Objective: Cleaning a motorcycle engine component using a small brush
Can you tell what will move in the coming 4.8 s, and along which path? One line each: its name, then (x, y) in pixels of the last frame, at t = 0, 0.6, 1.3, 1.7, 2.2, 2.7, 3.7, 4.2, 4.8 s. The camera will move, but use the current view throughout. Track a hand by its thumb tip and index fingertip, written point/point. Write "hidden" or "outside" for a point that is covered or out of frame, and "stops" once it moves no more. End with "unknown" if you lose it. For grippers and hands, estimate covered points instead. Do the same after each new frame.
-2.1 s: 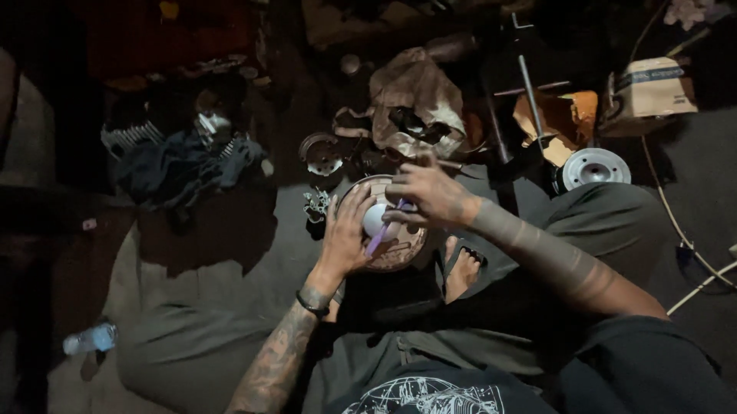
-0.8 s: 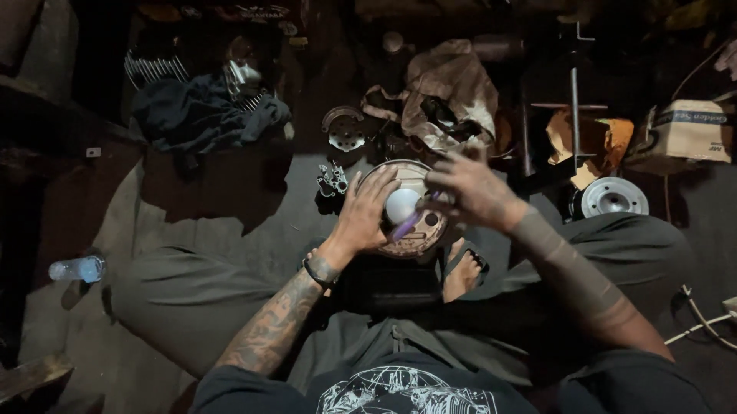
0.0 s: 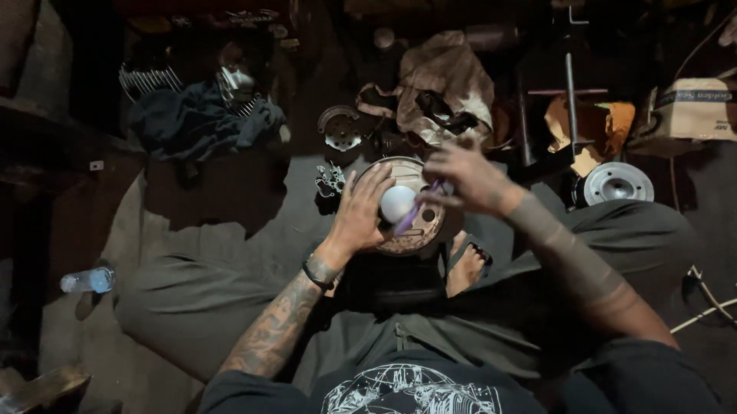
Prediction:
purple toothbrush: (418, 207) (434, 205) (427, 183) (426, 181) (413, 207) (416, 202) (425, 174) (417, 203) (422, 179)
left hand: (393, 230)/(395, 178) (407, 231)/(393, 179) (410, 231)/(394, 179) (411, 231)/(395, 178) (402, 226)/(393, 183) (395, 228)/(394, 185) (395, 228)/(395, 183) (386, 229)/(398, 185) (402, 228)/(395, 188)
right hand: (423, 194)/(432, 175) (433, 186)/(450, 171) (430, 168)/(449, 157) (430, 171)/(445, 158) (419, 188)/(432, 174) (421, 189)/(431, 174) (429, 160)/(450, 154) (426, 183)/(438, 172) (426, 165)/(443, 157)

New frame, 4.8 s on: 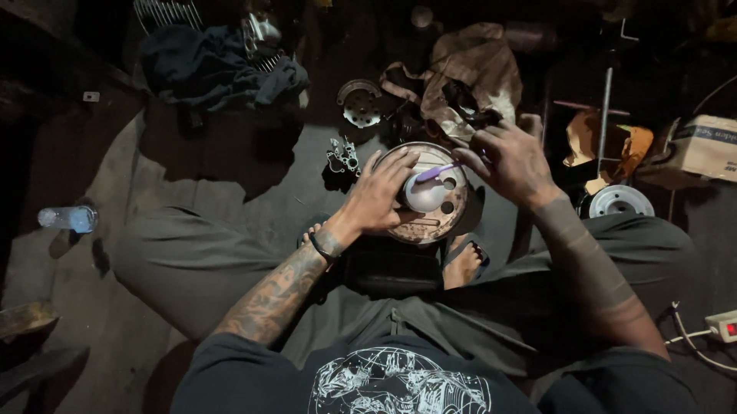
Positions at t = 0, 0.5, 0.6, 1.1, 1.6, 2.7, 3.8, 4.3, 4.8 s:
purple toothbrush: (447, 167) (435, 182) (430, 189) (444, 160) (440, 170) (452, 160) (444, 185) (451, 177) (455, 173)
right hand: (454, 154)/(472, 148) (446, 164)/(462, 158) (437, 171)/(456, 164) (454, 146)/(473, 143) (453, 157)/(467, 154) (460, 147)/(478, 148) (444, 168)/(469, 159) (457, 162)/(484, 158) (460, 156)/(488, 155)

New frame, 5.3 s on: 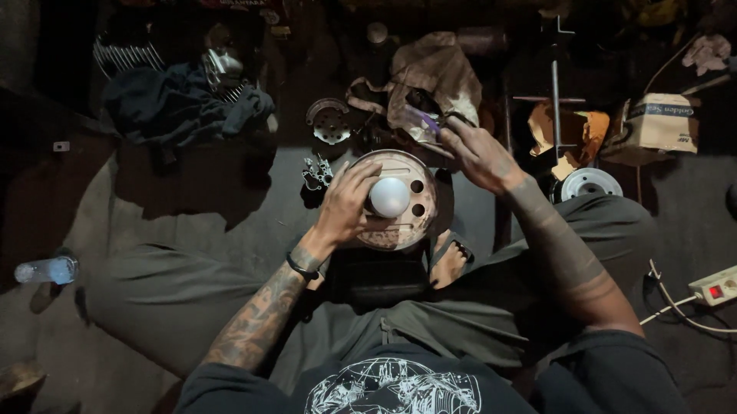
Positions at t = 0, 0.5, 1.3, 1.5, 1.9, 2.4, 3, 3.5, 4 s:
purple toothbrush: (433, 125) (427, 148) (432, 151) (433, 152) (432, 150) (437, 150) (438, 148) (434, 153) (426, 157)
round rusty metal plate with white bulb: (389, 199) (384, 194) (384, 183) (385, 183) (385, 181) (386, 178) (385, 175) (388, 179) (389, 183)
left hand: (389, 230)/(379, 178) (389, 228)/(374, 173) (391, 212)/(375, 161) (387, 205)/(374, 159) (382, 217)/(373, 160) (379, 191)/(368, 140) (347, 159)/(340, 133) (353, 181)/(350, 146) (352, 182)/(348, 147)
right hand: (440, 134)/(441, 131) (415, 174)/(420, 147) (424, 164)/(419, 155) (426, 165)/(420, 156) (425, 166)/(420, 154) (426, 162)/(423, 153) (427, 159)/(426, 150) (422, 163)/(435, 162) (428, 174)/(426, 150)

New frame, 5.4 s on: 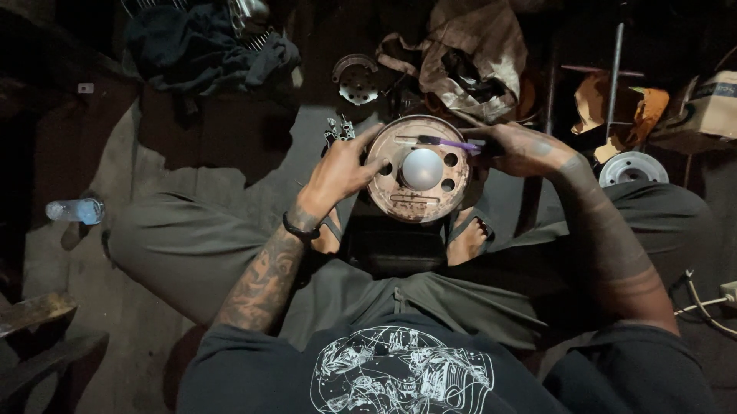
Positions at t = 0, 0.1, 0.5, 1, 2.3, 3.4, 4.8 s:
purple toothbrush: (454, 144) (454, 143) (480, 110) (449, 143) (568, 132) (449, 174) (437, 177)
round rusty metal plate with white bulb: (419, 169) (420, 168) (420, 168) (417, 165) (432, 186) (416, 167) (413, 174)
left hand: (381, 164)/(383, 130) (382, 163)/(384, 130) (379, 160)/(363, 134) (375, 166)/(356, 161) (402, 184)/(385, 155) (371, 189)/(393, 152) (358, 170)/(382, 153)
right hand: (494, 156)/(469, 137) (496, 153)/(470, 136) (485, 134)/(474, 116) (467, 142)/(474, 136) (568, 170)/(581, 143) (496, 183)/(471, 135) (496, 148)/(464, 138)

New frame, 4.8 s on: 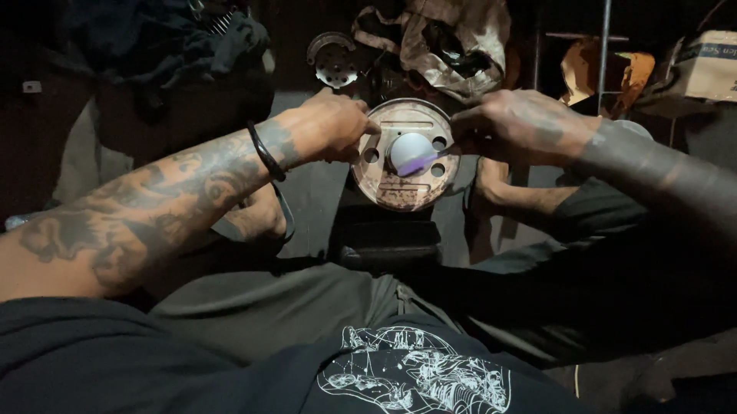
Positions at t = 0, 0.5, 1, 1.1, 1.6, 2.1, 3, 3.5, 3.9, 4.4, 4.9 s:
purple toothbrush: (433, 156) (430, 152) (433, 145) (435, 130) (440, 146) (437, 137) (442, 150) (444, 149) (444, 140) (444, 138) (441, 143)
left hand: (350, 154)/(374, 135) (351, 158)/(372, 139) (357, 164)/(353, 146) (359, 167)/(356, 144) (360, 164)/(364, 144) (355, 162)/(373, 144) (359, 161)/(365, 143) (352, 157)/(374, 142) (350, 151)/(369, 147) (358, 161)/(359, 145) (355, 156)/(363, 145)
right hand: (493, 118)/(459, 112) (482, 107)/(448, 105) (494, 78)/(465, 79) (480, 96)/(455, 85) (475, 126)/(455, 112) (497, 96)/(463, 91) (485, 98)/(459, 106) (477, 126)/(456, 128) (487, 110)/(461, 106) (476, 118)/(457, 112) (465, 128)/(450, 128)

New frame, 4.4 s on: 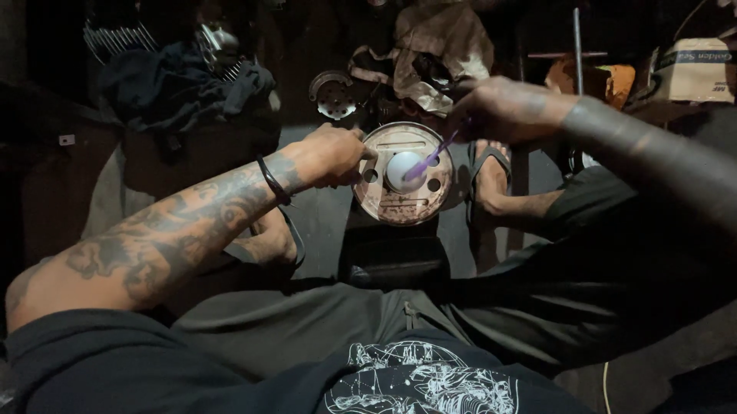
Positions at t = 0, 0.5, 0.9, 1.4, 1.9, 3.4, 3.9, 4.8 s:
purple toothbrush: (436, 153) (432, 158) (429, 157) (428, 157) (426, 165) (427, 149) (424, 168) (418, 161)
right hand: (464, 133)/(447, 129) (452, 142)/(439, 143) (456, 138)/(444, 134) (459, 134)/(443, 135) (455, 124)/(446, 130) (453, 120)/(457, 132) (450, 155)/(446, 151) (445, 151)/(445, 139)

